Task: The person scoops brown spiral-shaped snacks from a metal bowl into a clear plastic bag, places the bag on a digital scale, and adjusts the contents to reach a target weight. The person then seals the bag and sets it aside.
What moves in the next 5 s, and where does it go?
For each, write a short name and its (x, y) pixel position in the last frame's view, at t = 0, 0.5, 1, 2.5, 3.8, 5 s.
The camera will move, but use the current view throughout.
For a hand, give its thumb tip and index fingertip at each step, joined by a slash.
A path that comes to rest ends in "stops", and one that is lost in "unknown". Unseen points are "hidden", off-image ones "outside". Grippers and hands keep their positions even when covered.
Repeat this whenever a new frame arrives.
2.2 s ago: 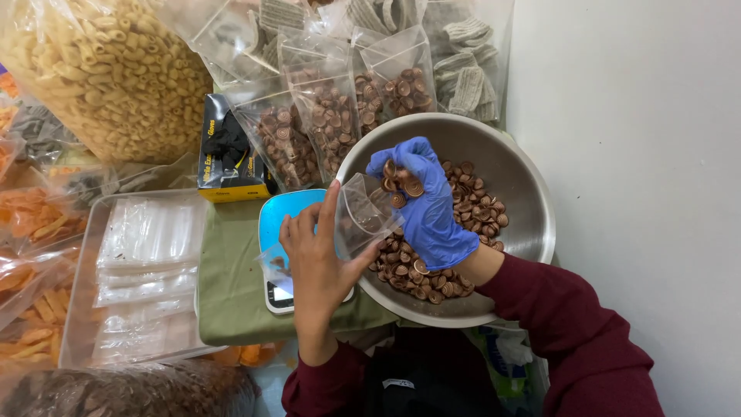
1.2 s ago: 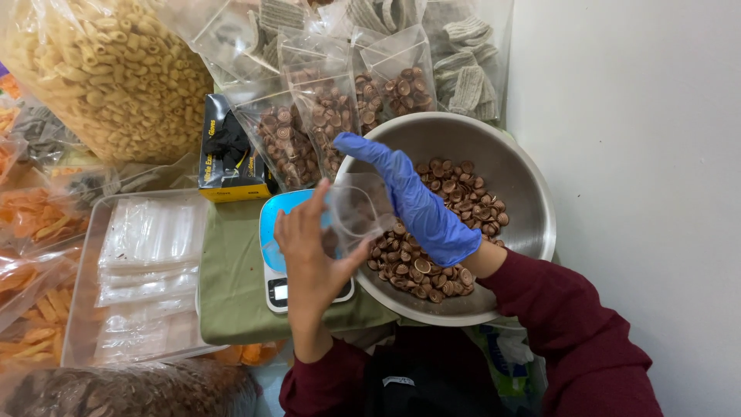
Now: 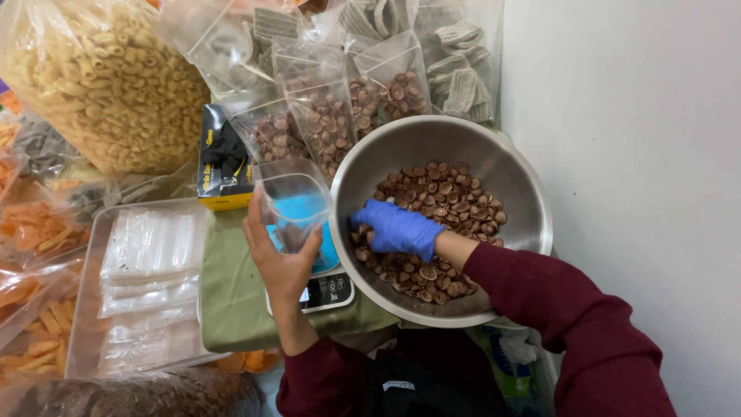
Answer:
clear plastic zip bag: (293, 208) (323, 213) (341, 215) (362, 222) (349, 215) (297, 192)
handful of brown spiral snacks: hidden (382, 191) (418, 147) (414, 182) hidden hidden
left hand: (318, 228)/(257, 186) (321, 243)/(291, 191) (349, 250)/(308, 196) (367, 252)/(326, 197) (357, 245)/(306, 194) (315, 233)/(265, 189)
right hand: (369, 241)/(352, 233) (368, 194)/(363, 175) (435, 110)/(418, 125) (405, 145)/(408, 168) (443, 150)/(383, 110) (349, 252)/(352, 241)

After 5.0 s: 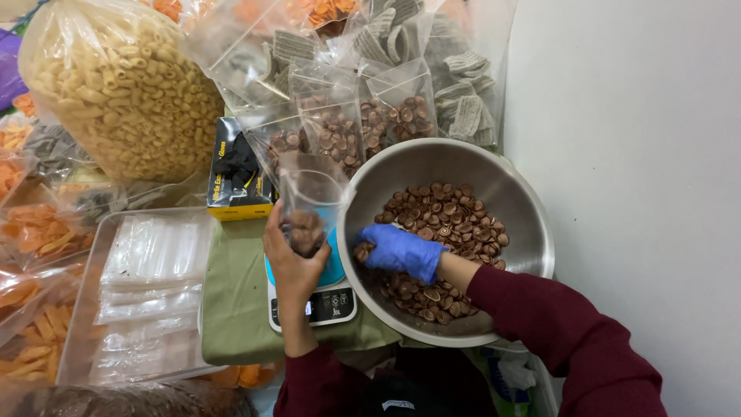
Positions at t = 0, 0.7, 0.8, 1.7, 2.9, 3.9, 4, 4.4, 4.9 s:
clear plastic zip bag: (308, 206) (334, 218) (336, 219) (371, 233) (374, 235) (289, 235) (288, 235) (304, 218) (271, 201)
handful of brown spiral snacks: (364, 251) (394, 205) (404, 189) (422, 190) hidden hidden hidden hidden hidden
left hand: (323, 246)/(278, 201) (325, 265)/(296, 207) (328, 269)/(300, 210) (354, 277)/(330, 219) (352, 276)/(329, 221) (330, 240)/(228, 236) (330, 239)/(227, 236) (335, 234)/(265, 201) (307, 237)/(262, 213)
right hand: (354, 266)/(357, 257) (377, 181)/(378, 178) (394, 162)/(389, 167) (441, 147)/(411, 156) (447, 152)/(391, 133) (438, 304)/(438, 294) (431, 278)/(439, 269) (401, 276)/(382, 219) (389, 258)/(378, 237)

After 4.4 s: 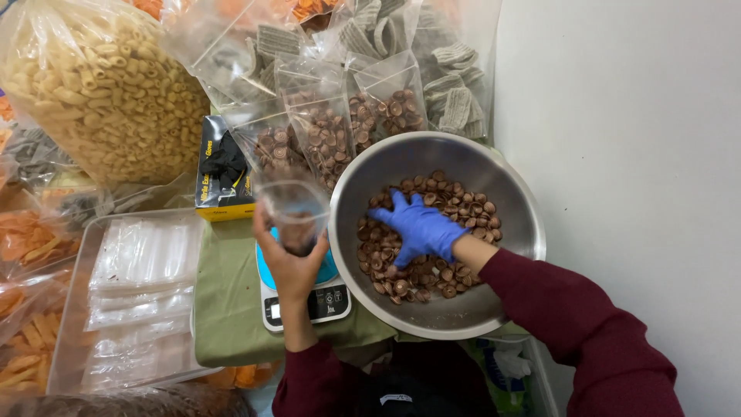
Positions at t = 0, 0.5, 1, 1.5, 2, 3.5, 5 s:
clear plastic zip bag: (294, 215) (260, 199) (297, 217) (346, 217) (356, 210) (359, 213) (375, 227)
handful of brown spiral snacks: hidden hidden (385, 209) (428, 153) (427, 163) (413, 183) hidden
left hand: (326, 230)/(253, 199) (298, 234)/(252, 211) (298, 247)/(254, 211) (329, 255)/(294, 211) (331, 254)/(298, 209) (333, 250)/(301, 214) (368, 253)/(323, 202)
right hand: (395, 271)/(374, 214) (383, 253)/(371, 232) (372, 208)/(368, 193) (439, 119)/(421, 124) (444, 121)/(425, 133) (411, 145)/(404, 132) (455, 287)/(384, 131)

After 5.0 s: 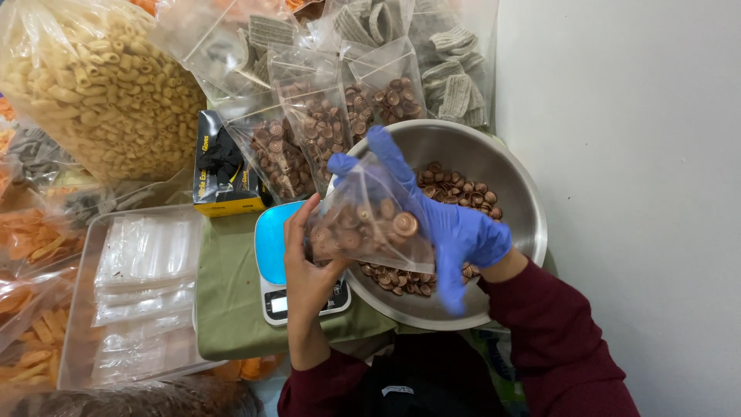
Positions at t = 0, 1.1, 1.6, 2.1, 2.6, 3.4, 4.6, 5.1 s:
clear plastic zip bag: (368, 220) (389, 215) (250, 226) (294, 219) (310, 216) (322, 216) (348, 211) (346, 211)
left hand: (364, 247)/(317, 196) (405, 273)/(336, 199) (325, 242)/(247, 214) (332, 246)/(258, 207) (339, 252)/(270, 204) (343, 253)/(285, 206) (350, 250)/(305, 201) (351, 253)/(306, 203)
right hand: (445, 282)/(371, 121) (398, 206)/(388, 169) (362, 175)/(347, 160) (354, 267)/(354, 202) (347, 262)/(359, 221) (368, 196)/(363, 189) (432, 116)/(407, 128) (420, 127)/(408, 133)

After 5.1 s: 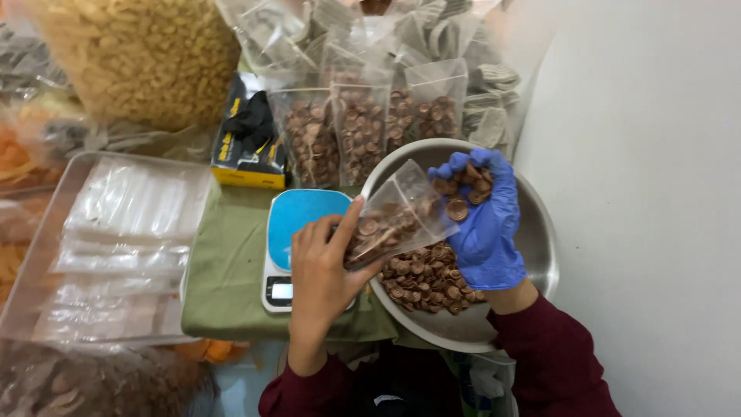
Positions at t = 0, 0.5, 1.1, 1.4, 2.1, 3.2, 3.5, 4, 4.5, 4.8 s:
clear plastic zip bag: (394, 218) (396, 218) (407, 215) (408, 216) (401, 214) (316, 191) (328, 197) (321, 218) (321, 216) (323, 223)
left hand: (385, 260)/(359, 201) (388, 255)/(363, 198) (386, 255)/(368, 198) (387, 252)/(368, 196) (381, 245)/(363, 193) (348, 203)/(272, 177) (361, 206)/(267, 166) (351, 245)/(294, 188) (347, 251)/(287, 189) (337, 258)/(265, 193)
right hand: (491, 154)/(477, 157) (475, 151)/(468, 157) (467, 165)/(441, 154) (470, 168)/(430, 146) (446, 172)/(434, 145) (404, 220)/(409, 206) (401, 243)/(402, 221) (398, 251)/(388, 225) stops

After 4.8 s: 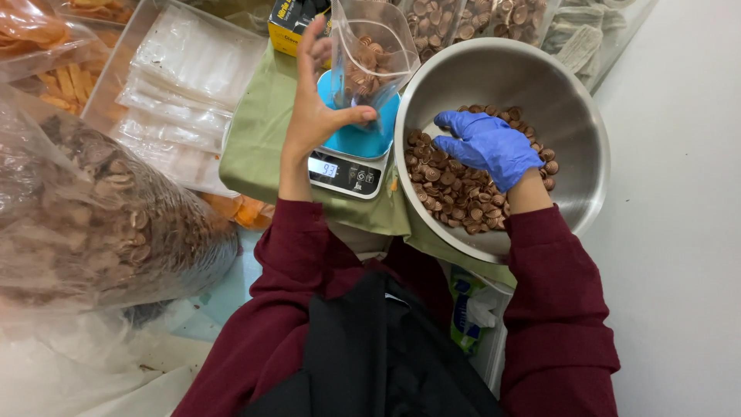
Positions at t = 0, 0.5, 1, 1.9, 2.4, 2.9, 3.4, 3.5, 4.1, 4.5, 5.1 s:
clear plastic zip bag: (368, 64) (368, 64) (368, 64) (363, 48) (413, 95) (409, 101) (408, 106) (409, 103) (379, 78) (367, 81) (378, 69)
left hand: (374, 114)/(319, 21) (363, 108)/(293, 11) (378, 112)/(306, 15) (363, 93)/(334, 49) (352, 92)/(375, 62) (349, 93)/(377, 71) (357, 92)/(377, 77) (358, 94)/(374, 76) (405, 111)/(327, 34) (409, 109)/(327, 47) (410, 110)/(311, 38)
right hand: (437, 137)/(434, 116) (437, 138)/(434, 117) (437, 138)/(434, 117) (438, 135)/(436, 124) (444, 134)/(458, 127) (443, 140)/(444, 122) (446, 135)/(451, 124) (450, 137)/(454, 126) (439, 139)/(441, 124) stops

